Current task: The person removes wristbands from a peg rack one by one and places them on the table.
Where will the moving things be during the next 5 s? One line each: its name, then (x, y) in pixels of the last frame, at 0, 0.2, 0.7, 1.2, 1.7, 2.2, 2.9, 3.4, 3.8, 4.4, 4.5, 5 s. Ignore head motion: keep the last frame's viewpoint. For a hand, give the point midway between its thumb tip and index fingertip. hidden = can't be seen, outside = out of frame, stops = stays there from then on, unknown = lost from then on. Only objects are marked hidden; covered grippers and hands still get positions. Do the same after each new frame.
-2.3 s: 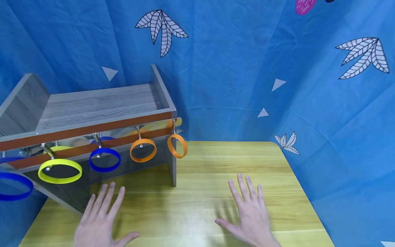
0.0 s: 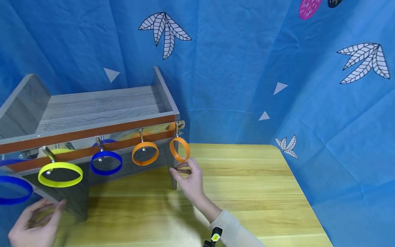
gray wooden rack with hooks: (98, 132) (97, 132) (97, 134) (99, 135) (110, 134) (129, 131) (153, 130) (171, 127) (181, 125) (189, 124) (191, 125) (194, 124)
orange wristband: (180, 150) (180, 150) (180, 150) (182, 151) (191, 155) (205, 157) (223, 159) (237, 159) (244, 159) (252, 156) (255, 156) (259, 156)
orange wristband: (145, 154) (144, 154) (145, 154) (148, 155) (157, 157) (171, 156) (190, 156) (204, 155) (212, 153) (219, 151) (221, 151) (225, 151)
blue wristband: (106, 163) (106, 163) (107, 163) (109, 165) (118, 165) (134, 162) (156, 158) (171, 155) (180, 152) (188, 150) (191, 150) (194, 150)
left hand: (62, 199) (61, 199) (62, 200) (64, 200) (73, 196) (87, 190) (108, 183) (122, 177) (131, 172) (140, 171) (141, 171) (143, 171)
right hand: (175, 165) (176, 164) (176, 166) (177, 166) (184, 169) (195, 169) (211, 171) (222, 171) (228, 169) (234, 167) (235, 167) (238, 166)

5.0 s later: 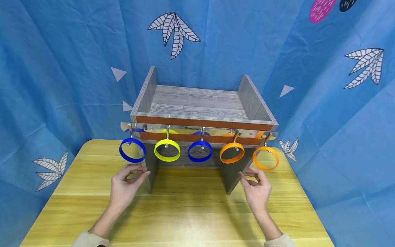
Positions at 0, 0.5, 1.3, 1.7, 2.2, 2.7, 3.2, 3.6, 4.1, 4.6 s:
orange wristband: (266, 158) (265, 159) (265, 159) (265, 159) (265, 159) (265, 159) (264, 160) (266, 161) (268, 167) (258, 182)
right hand: (244, 169) (249, 172) (273, 175) (279, 166) (279, 158) (275, 158) (274, 158) (276, 157) (278, 162) (268, 173)

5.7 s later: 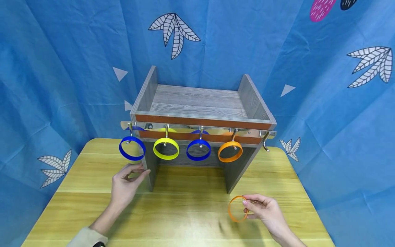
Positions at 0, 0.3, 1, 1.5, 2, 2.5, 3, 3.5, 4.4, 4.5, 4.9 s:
orange wristband: (238, 209) (236, 213) (239, 214) (244, 213) (247, 213) stops
right hand: (243, 198) (240, 202) (242, 204) (247, 204) (251, 205) (251, 205) (251, 205) (255, 202) (252, 181) (253, 179) (253, 174)

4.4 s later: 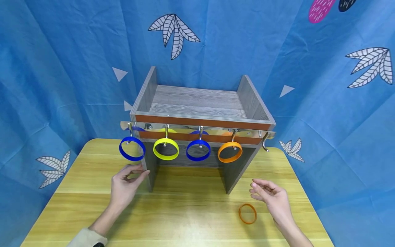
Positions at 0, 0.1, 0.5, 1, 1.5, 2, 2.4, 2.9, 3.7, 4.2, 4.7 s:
right hand: (252, 182) (252, 180) (253, 175) (251, 167) (248, 160) (244, 156) (242, 154) (239, 153) (238, 156) (240, 156) (245, 156)

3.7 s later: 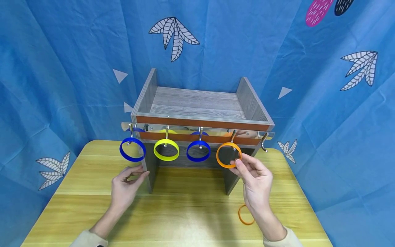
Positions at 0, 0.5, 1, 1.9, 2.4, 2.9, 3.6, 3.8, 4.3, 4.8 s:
orange wristband: (229, 155) (230, 155) (233, 156) (235, 170) (233, 178) (230, 186) (227, 200) (227, 205) (225, 210) (223, 213)
right hand: (238, 157) (240, 156) (244, 156) (245, 167) (244, 175) (240, 182) (235, 195) (234, 199) (231, 204) (230, 208)

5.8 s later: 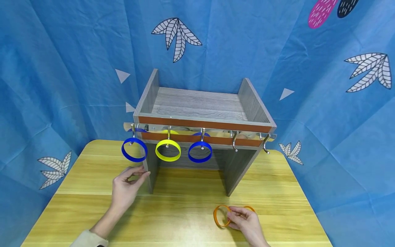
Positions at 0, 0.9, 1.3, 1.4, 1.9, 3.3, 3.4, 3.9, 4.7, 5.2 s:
right hand: (229, 210) (232, 210) (234, 211) (235, 210) (234, 199) (223, 171) (221, 169) (218, 161) (211, 154) (209, 155)

